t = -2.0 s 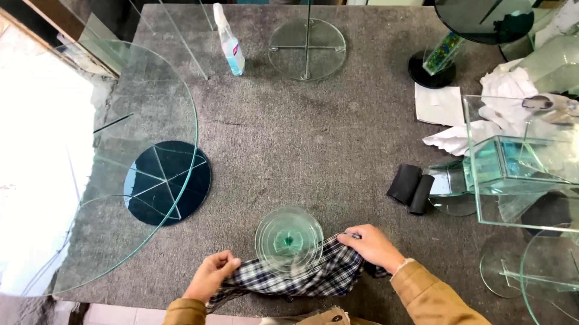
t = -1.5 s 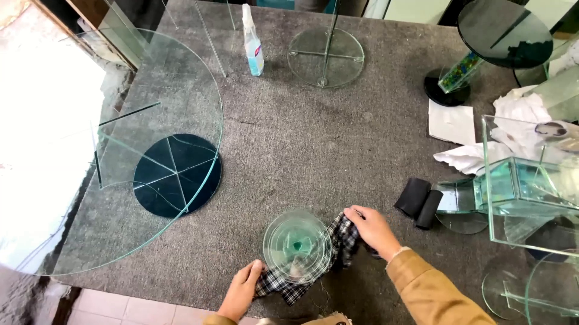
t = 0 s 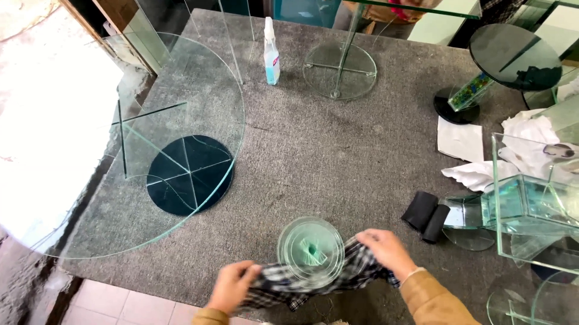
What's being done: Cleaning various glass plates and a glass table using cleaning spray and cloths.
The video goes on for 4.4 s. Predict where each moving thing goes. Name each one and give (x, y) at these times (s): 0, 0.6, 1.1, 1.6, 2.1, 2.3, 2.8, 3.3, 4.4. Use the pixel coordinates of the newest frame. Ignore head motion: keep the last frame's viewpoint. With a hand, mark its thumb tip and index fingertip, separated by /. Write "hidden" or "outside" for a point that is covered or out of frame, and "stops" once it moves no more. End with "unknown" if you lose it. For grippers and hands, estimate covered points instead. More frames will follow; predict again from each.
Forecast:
black and white plaid cloth: (312, 285) (307, 287) (318, 290) (320, 285) (312, 286) (329, 278) (330, 279) (328, 275) (315, 288)
left hand: (259, 267)/(260, 273) (239, 273)/(231, 290) (285, 243)/(282, 236) (276, 252)/(280, 259) (246, 272)/(243, 279) (275, 269)/(272, 275) (271, 264)/(271, 266) (271, 261)/(267, 270) (246, 259)/(234, 275)
right hand: (356, 237)/(355, 236) (344, 242)/(344, 253) (346, 240)/(341, 252) (366, 249)/(362, 256) (354, 242)/(352, 249) (373, 229)/(370, 235) (374, 233)/(371, 237) (371, 228)/(373, 237) (350, 247)/(352, 260)

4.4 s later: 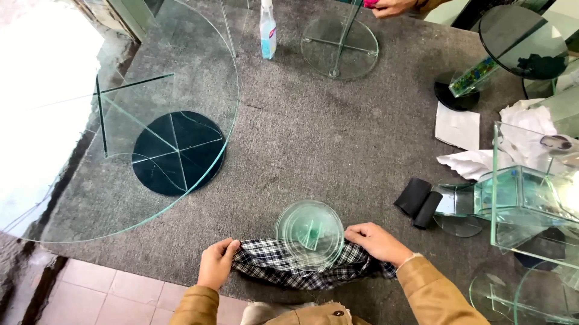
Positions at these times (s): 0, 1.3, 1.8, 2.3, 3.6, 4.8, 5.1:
black and white plaid cloth: (308, 272) (306, 273) (308, 274) (307, 276) (332, 254) (330, 260) (318, 261)
left hand: (237, 241)/(225, 258) (297, 196)/(290, 205) (295, 198)/(288, 205) (296, 198)/(288, 205) (275, 247)/(265, 264) (258, 242)/(254, 260) (269, 245)/(264, 239)
right hand: (344, 233)/(345, 244) (381, 247)/(376, 222) (383, 251)/(368, 224) (323, 265)/(327, 248) (363, 204)/(376, 216) (365, 237)/(361, 228) (339, 198)/(339, 205)

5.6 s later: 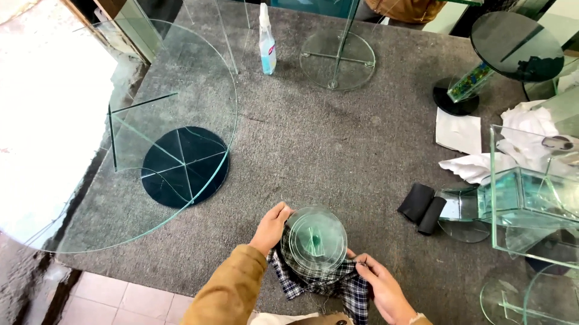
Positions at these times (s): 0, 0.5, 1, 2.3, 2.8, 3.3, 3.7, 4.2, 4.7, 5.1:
black and white plaid cloth: (321, 278) (328, 266) (344, 253) (317, 274) (326, 279) (324, 283) (322, 285) (331, 282) (342, 272) (347, 265)
left hand: (287, 208)/(284, 219) (272, 273)/(273, 284) (274, 263)/(270, 276) (267, 271)/(251, 271) (284, 277)/(271, 278) (281, 282)/(272, 282) (279, 290)/(276, 289) (292, 281)/(280, 282) (272, 247)/(270, 256) (269, 244)/(271, 251)
right hand: (357, 261)/(355, 266) (352, 206)/(356, 202) (372, 218)/(369, 223) (356, 248)/(353, 250) (358, 250)/(355, 253) (358, 254)/(356, 255) (358, 257)/(356, 258) (360, 249)/(358, 249) (358, 238)/(353, 241) (359, 221)/(359, 230)

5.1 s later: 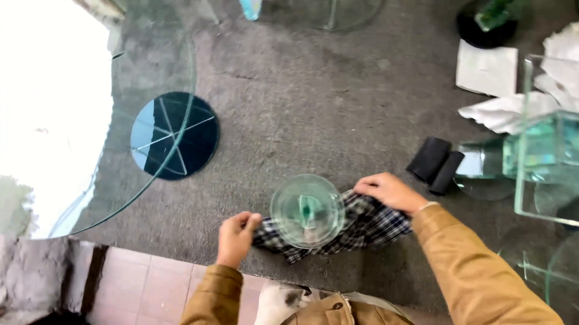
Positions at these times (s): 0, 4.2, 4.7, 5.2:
black and white plaid cloth: (339, 233) hidden hidden (319, 220)

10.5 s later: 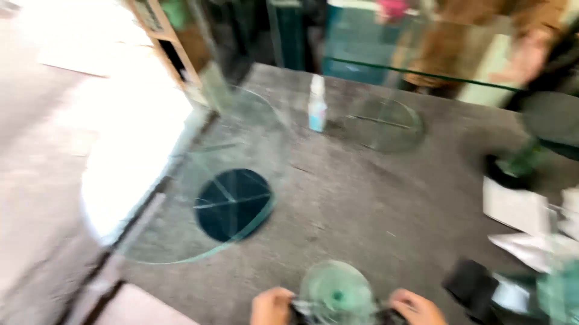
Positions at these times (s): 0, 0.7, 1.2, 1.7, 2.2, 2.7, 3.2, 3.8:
black and white plaid cloth: (348, 320) hidden hidden (336, 316) (381, 315) (385, 310) (400, 309) (355, 314)
tiered stand of round glass plates: (337, 292) hidden hidden (334, 281) stops

